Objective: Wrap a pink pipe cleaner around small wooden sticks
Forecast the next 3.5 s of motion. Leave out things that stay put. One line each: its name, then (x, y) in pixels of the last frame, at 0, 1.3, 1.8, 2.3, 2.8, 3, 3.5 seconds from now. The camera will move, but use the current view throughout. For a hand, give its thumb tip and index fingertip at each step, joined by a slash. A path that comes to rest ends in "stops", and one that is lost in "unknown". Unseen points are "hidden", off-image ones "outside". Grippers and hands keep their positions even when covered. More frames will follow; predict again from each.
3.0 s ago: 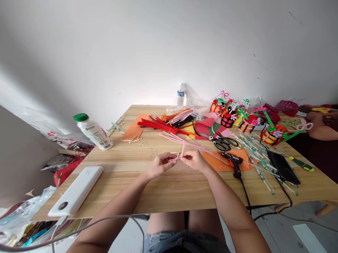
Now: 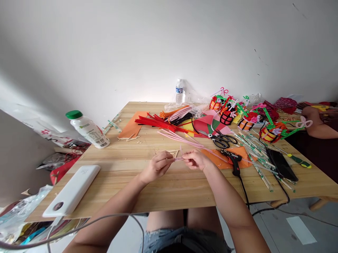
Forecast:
left hand: (171, 162)/(177, 161) (174, 161)/(177, 164) (172, 160)/(178, 159) (175, 159)/(172, 168) (173, 162)/(177, 161) (174, 161)/(177, 160) (177, 160)/(172, 169)
right hand: (181, 156)/(184, 158) (178, 159)/(182, 163) (176, 156)/(180, 161) (177, 157)/(174, 159) (175, 159)/(181, 163) (176, 157)/(180, 162) (177, 158)/(178, 162)

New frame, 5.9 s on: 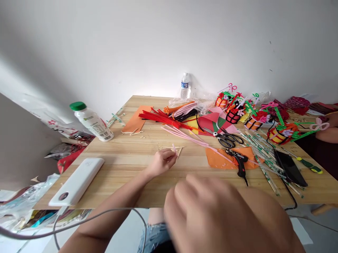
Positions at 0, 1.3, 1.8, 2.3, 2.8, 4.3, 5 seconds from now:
pink pipe cleaner wound on a small wooden stick: (173, 149) (181, 158) (182, 159) (182, 157) (177, 159) (179, 158) (182, 158)
left hand: (176, 155)/(175, 160) (182, 159)/(178, 168) (180, 162)/(178, 167) (183, 161)/(184, 166) (182, 163)/(182, 168) (186, 163)/(185, 166) (177, 161)/(184, 159)
right hand: (173, 201)/(159, 209) (183, 157)/(183, 160) (181, 161)/(188, 163) (182, 156)/(183, 158) (180, 160)/(178, 163) (182, 161)/(182, 163) (182, 159)/(186, 164)

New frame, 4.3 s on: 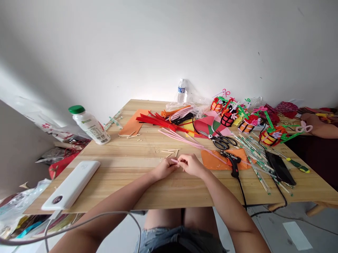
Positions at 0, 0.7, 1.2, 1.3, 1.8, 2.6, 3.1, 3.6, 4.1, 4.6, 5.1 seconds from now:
left hand: (182, 165)/(182, 169) (173, 163)/(180, 162) (177, 162)/(176, 168) (178, 162)/(176, 168) (176, 163)/(176, 165) (175, 163)/(176, 164) (178, 163)/(174, 170) (178, 164)/(176, 167) (178, 163)/(173, 171) (176, 163)/(173, 171) (175, 162)/(173, 167)

